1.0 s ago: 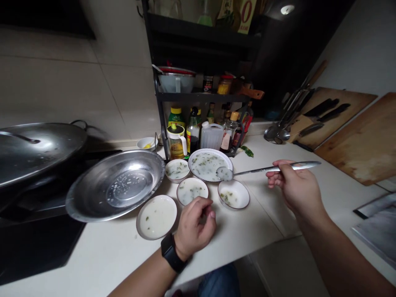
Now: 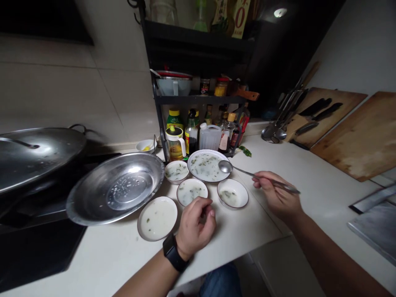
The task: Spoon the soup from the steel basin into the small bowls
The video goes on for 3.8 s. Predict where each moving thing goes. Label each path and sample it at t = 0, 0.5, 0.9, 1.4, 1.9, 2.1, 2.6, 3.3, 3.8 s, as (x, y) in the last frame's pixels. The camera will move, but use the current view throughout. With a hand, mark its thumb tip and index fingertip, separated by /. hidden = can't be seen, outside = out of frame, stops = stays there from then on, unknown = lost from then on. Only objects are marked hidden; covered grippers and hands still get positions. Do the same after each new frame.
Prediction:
long-handled steel spoon: (255, 176) (249, 169) (272, 180) (274, 209) (247, 171) (247, 170) (259, 172) (270, 214) (249, 176)
right hand: (262, 180)/(255, 178) (257, 159)/(257, 163) (283, 170)/(281, 175) (282, 215)/(272, 211) (250, 167)/(247, 169) (251, 161)/(254, 165) (267, 163)/(271, 167) (279, 227)/(267, 220) (254, 183)/(247, 180)

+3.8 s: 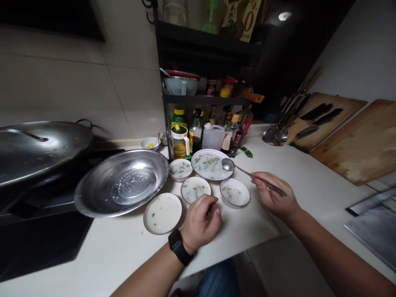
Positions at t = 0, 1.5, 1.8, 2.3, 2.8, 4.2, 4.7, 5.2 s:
long-handled steel spoon: (252, 176) (274, 208) (252, 176) (250, 171) (275, 182) (251, 171) (280, 189) (263, 186)
right hand: (257, 182)/(251, 179) (281, 217)/(273, 213) (256, 179)/(251, 177) (255, 163)/(257, 167) (285, 174)/(285, 177) (257, 162)/(260, 166) (290, 181)/(288, 185) (267, 195)/(261, 192)

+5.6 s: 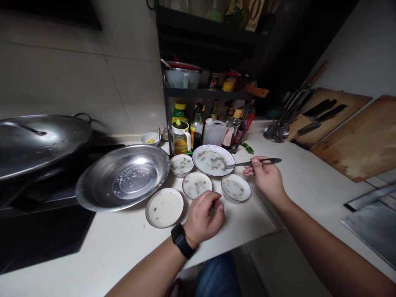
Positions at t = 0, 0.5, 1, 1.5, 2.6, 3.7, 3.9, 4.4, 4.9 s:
long-handled steel spoon: (247, 164) (257, 164) (283, 188) (259, 179) (280, 180) (247, 165) (250, 164) (279, 178) (276, 198)
right hand: (251, 157)/(251, 161) (265, 156)/(266, 159) (295, 180)/(291, 183) (266, 188)/(259, 184) (291, 172)/(288, 176) (253, 155)/(255, 160) (257, 157)/(260, 160) (291, 170)/(289, 174) (284, 210)/(275, 203)

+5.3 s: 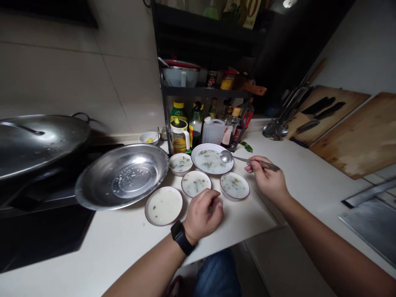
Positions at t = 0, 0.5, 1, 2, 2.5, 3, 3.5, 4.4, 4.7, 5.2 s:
long-handled steel spoon: (248, 162) (246, 163) (262, 164) (275, 200) (220, 156) (197, 161) (189, 152) (169, 163) (185, 163) (201, 161)
left hand: (220, 203)/(222, 199) (220, 203)/(222, 198) (220, 202)/(222, 199) (219, 204)/(220, 199) (104, 181)/(105, 174) (97, 189)/(98, 183) (92, 185)/(95, 179) (80, 180)/(86, 174) stops
right hand: (253, 161)/(249, 161) (252, 154)/(254, 158) (272, 156)/(273, 159) (282, 211)/(273, 204) (224, 149)/(227, 153) (199, 155)/(202, 158) (193, 146)/(196, 147) (172, 169)/(169, 164) (187, 163)/(189, 163) (205, 155)/(209, 156)

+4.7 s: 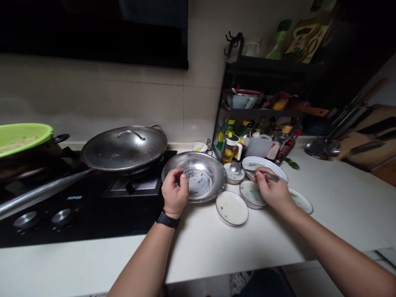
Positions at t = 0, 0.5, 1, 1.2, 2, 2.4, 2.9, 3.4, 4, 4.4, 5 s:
long-handled steel spoon: (253, 172) (263, 171) (243, 166) (225, 171) (256, 172) (260, 172) (266, 163) (234, 167) (252, 169) (257, 172) (266, 165)
left hand: (183, 175)/(183, 172) (182, 174)/(180, 171) (182, 174)/(181, 170) (182, 175)/(181, 170) (183, 175)/(182, 171) (183, 175)/(181, 171) (185, 176)/(184, 172) (179, 171)/(183, 174) stops
right hand: (257, 172)/(255, 172) (269, 166)/(272, 167) (247, 158)/(249, 162) (229, 170)/(227, 172) (259, 173)/(257, 172) (265, 166)/(268, 169) (272, 158)/(274, 160) (238, 161)/(239, 163) (255, 176)/(249, 173) (261, 170)/(260, 172) (272, 160)/(274, 161)

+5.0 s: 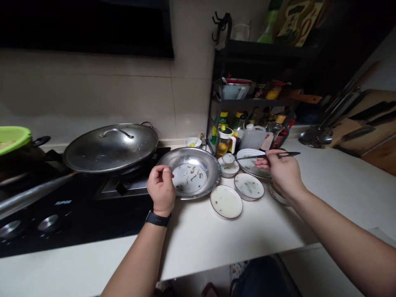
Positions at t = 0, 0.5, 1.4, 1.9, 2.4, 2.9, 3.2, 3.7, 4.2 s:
long-handled steel spoon: (259, 157) (218, 162) (249, 166) (255, 163) (245, 154) (211, 179) (245, 162) (254, 164) (257, 154)
left hand: (166, 168)/(168, 169) (143, 166)/(145, 166) (147, 167)/(148, 167) (148, 167)/(149, 167) (149, 166)/(150, 167) stops
right hand: (265, 152)/(267, 152) (224, 157)/(224, 159) (253, 167)/(249, 166) (261, 157)/(263, 159) (249, 148)/(251, 150) (220, 184)/(211, 185) (248, 167)/(242, 166) (259, 159)/(260, 160) (263, 148)/(265, 150)

